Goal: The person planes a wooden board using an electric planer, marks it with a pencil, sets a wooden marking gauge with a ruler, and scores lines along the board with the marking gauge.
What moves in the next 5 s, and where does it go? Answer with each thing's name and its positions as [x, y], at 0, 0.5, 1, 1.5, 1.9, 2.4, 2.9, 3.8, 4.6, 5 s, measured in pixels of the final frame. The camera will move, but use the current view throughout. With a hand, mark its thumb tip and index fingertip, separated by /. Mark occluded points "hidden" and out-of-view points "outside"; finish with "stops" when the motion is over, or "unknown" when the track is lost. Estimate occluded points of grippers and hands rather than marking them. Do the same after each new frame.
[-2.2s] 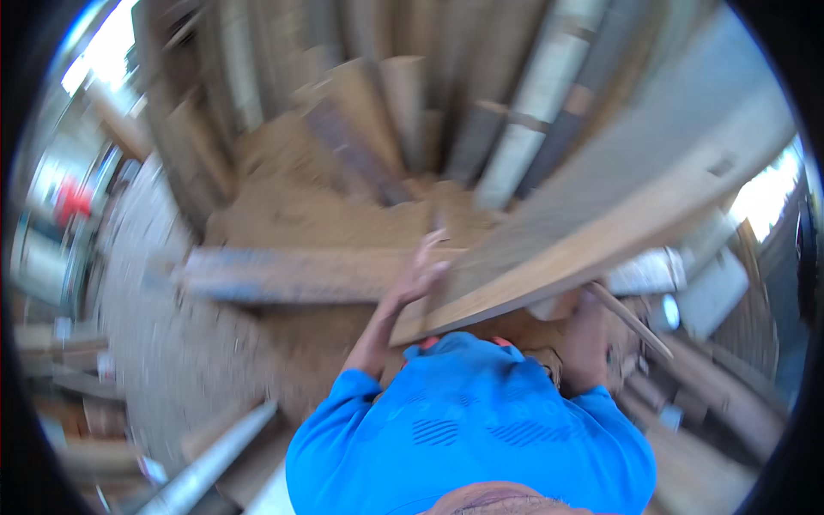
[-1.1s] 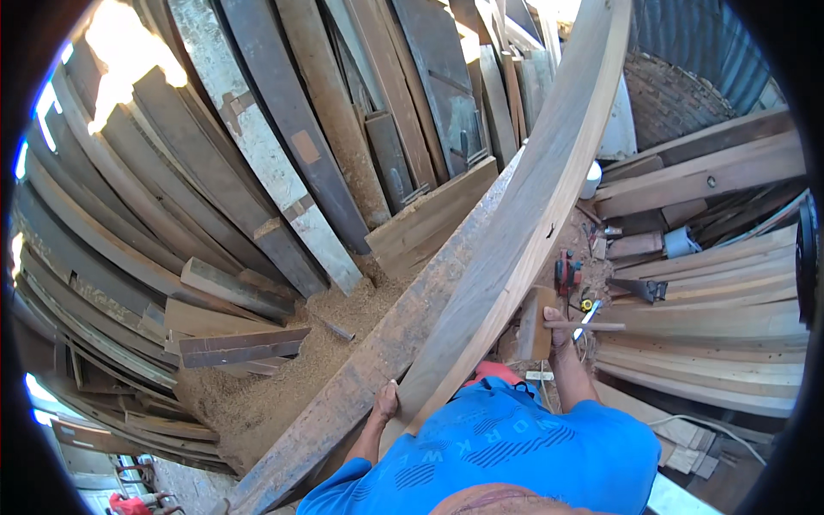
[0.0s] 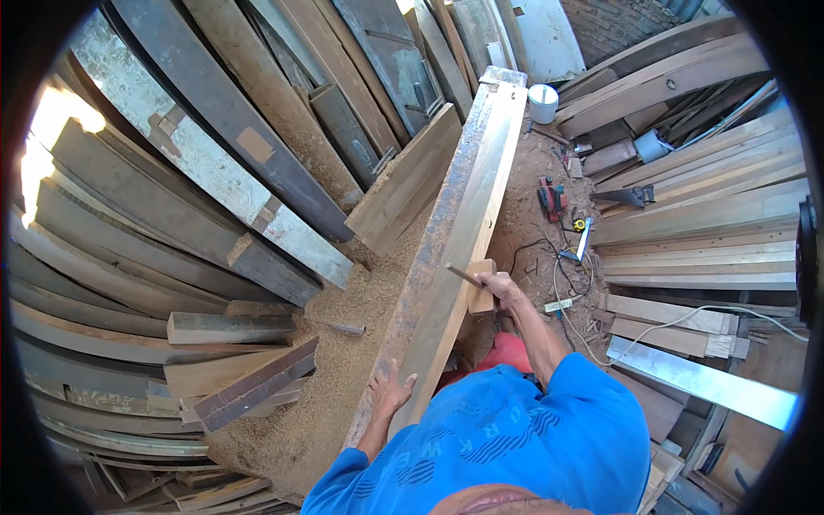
long pale wooden board: [461, 251] [468, 245] [487, 212] stops
wooden marking gauge: [480, 285] [526, 287] [540, 244] [536, 181] [517, 173] [520, 178] [521, 164] [534, 131] [532, 121] [531, 109]
left hand: [416, 375]/[396, 365] [456, 351]/[445, 318] [481, 282]/[469, 249] [489, 237]/[480, 199] [500, 217]/[476, 180] [484, 189]/[465, 177] [484, 190]/[466, 178] [491, 163]/[478, 155] [487, 168]/[474, 157] [487, 171]/[473, 159]
right hand: [477, 277]/[476, 280] [528, 272]/[520, 274] [543, 232]/[539, 234] [534, 171]/[536, 180] [502, 171]/[518, 164] [502, 179]/[519, 170] [505, 162]/[521, 154] [515, 134]/[530, 128] [514, 120]/[527, 117] [516, 109]/[529, 107]

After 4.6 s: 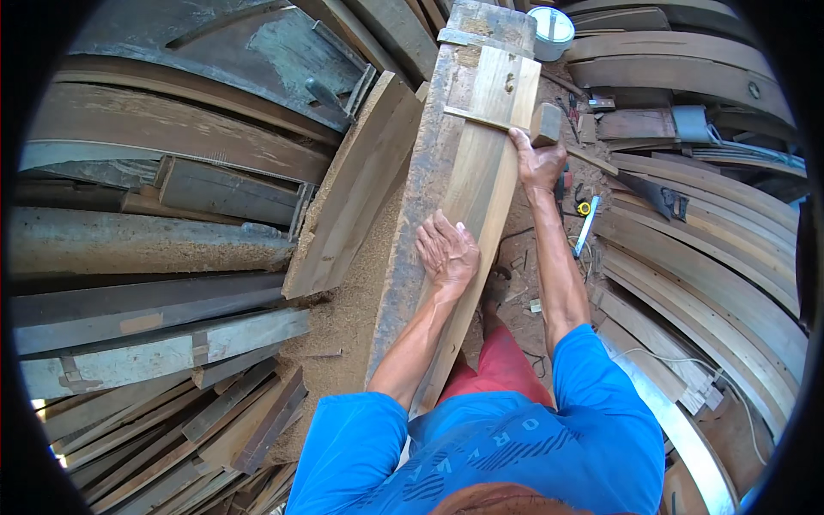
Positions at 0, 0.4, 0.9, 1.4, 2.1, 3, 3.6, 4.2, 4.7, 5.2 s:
wooden marking gauge: [545, 130] [546, 103] [549, 72] [537, 90] [524, 226] [500, 292] [510, 266] [520, 221] [498, 275] [495, 291]
left hand: [457, 227]/[434, 210] [457, 232]/[433, 213] [459, 233]/[436, 214] [454, 225]/[434, 210] [441, 286]/[426, 281] [433, 306]/[418, 299] [437, 305]/[420, 297] [434, 305]/[416, 297] [432, 299]/[415, 292] [440, 385]/[406, 364]
right hand: [510, 126]/[536, 116] [516, 102]/[542, 95] [523, 67]/[550, 69] [514, 101]/[542, 93] [493, 231]/[518, 209] [474, 287]/[500, 269] [482, 265]/[512, 249] [488, 225]/[511, 214] [468, 281]/[496, 268] [464, 294]/[491, 275]

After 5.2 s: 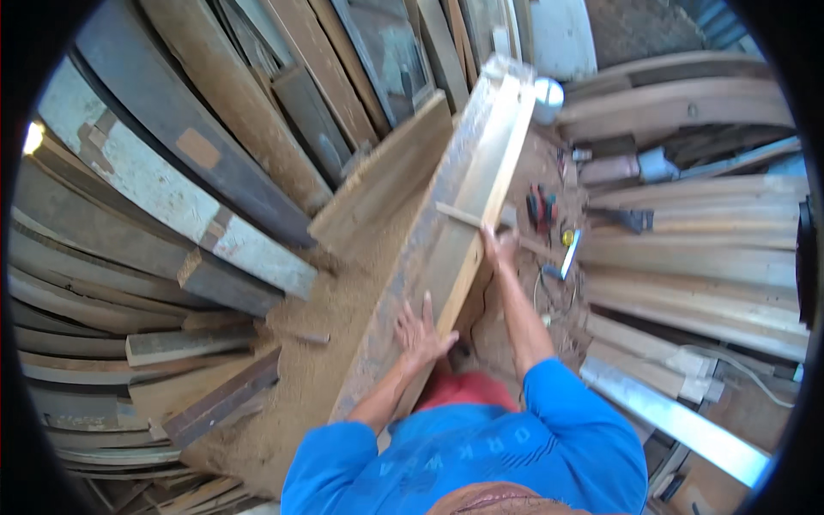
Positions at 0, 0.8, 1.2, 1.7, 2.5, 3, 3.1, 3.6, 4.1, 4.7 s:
wooden marking gauge: [506, 225] [506, 228] [496, 245] [495, 236] [472, 293] [492, 277] [487, 281] [502, 255] [490, 248] [432, 390]
left hand: [448, 336]/[421, 294] [450, 334]/[426, 292] [447, 335]/[423, 293] [445, 332]/[422, 293] [420, 337]/[396, 314] [407, 366]/[388, 353] [407, 365]/[388, 353] [406, 370]/[389, 355] [397, 366]/[383, 353] [382, 401]/[367, 390]
right hand: [482, 224]/[502, 214] [484, 230]/[505, 222] [474, 241]/[500, 230] [476, 232]/[501, 221] [452, 296]/[478, 282] [464, 282]/[487, 272] [461, 285]/[485, 274] [475, 254]/[493, 256] [466, 252]/[489, 244] [410, 387]/[443, 376]

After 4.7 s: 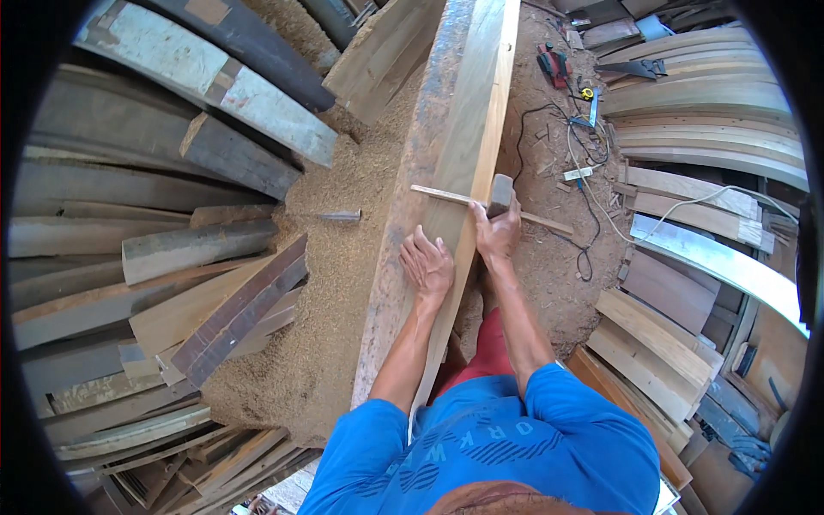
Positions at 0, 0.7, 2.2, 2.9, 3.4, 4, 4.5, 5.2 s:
wooden marking gauge: [500, 201] [512, 146] [501, 204] [517, 128] [490, 220] [486, 270] [503, 231] [486, 227]
left hand: [439, 236]/[419, 222] [440, 250]/[416, 234] [432, 280]/[415, 272] [427, 283]/[410, 272] [422, 277]/[408, 273] [410, 337]/[400, 336] [411, 339]/[401, 336] [407, 334]/[397, 327]
right hand: [473, 199]/[508, 182] [486, 146]/[515, 132] [473, 210]/[501, 190] [489, 136]/[512, 125] [464, 227]/[497, 206] [459, 276]/[490, 260] [469, 233]/[495, 233] [465, 237]/[502, 217]

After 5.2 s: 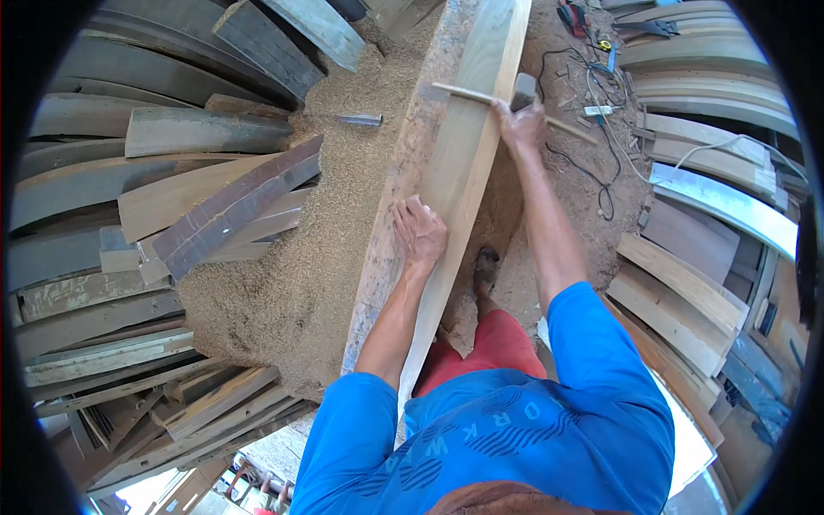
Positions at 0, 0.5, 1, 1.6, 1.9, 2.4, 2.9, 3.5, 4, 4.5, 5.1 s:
wooden marking gauge: [523, 98] [482, 245] [511, 185] [527, 109] [512, 165] [454, 304] [490, 251] [514, 199] [487, 205] [442, 329] [490, 283]
left hand: [436, 208]/[425, 196] [416, 285]/[398, 274] [419, 289]/[403, 278] [412, 295]/[397, 282] [410, 290]/[397, 280] [395, 330]/[384, 323] [399, 342]/[387, 338] [397, 347]/[386, 341] [392, 341]/[382, 335] [391, 339]/[381, 336] [396, 365]/[388, 363]
right hand: [502, 102]/[538, 93] [458, 245]/[497, 226] [478, 193]/[511, 176] [499, 116]/[526, 112] [479, 173]/[510, 160] [430, 308]/[471, 288] [460, 254]/[497, 242] [479, 203]/[515, 199] [462, 216]/[504, 197] [423, 334]/[459, 320] [459, 282]/[488, 282]

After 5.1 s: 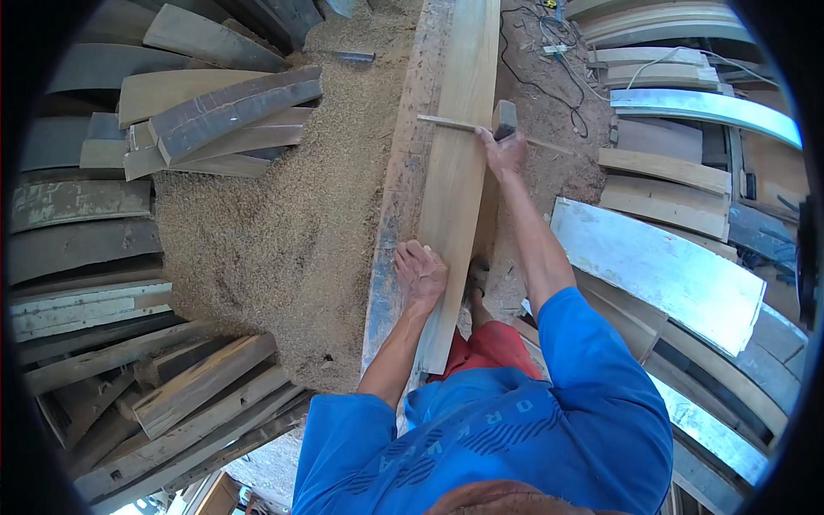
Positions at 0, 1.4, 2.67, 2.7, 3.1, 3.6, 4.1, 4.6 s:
wooden marking gauge: [505, 125] [468, 247] [470, 332] [472, 325] [473, 312] [473, 321] [468, 330] [479, 291]
left hand: [428, 249]/[418, 249] [402, 362]/[388, 329] [416, 350]/[397, 321] stops
right hand: [477, 129]/[502, 129] [445, 259]/[475, 229] [443, 344]/[466, 324] [445, 337]/[469, 318] [448, 323]/[469, 302] [446, 332]/[471, 314] [445, 340]/[469, 321] [451, 298]/[471, 303]

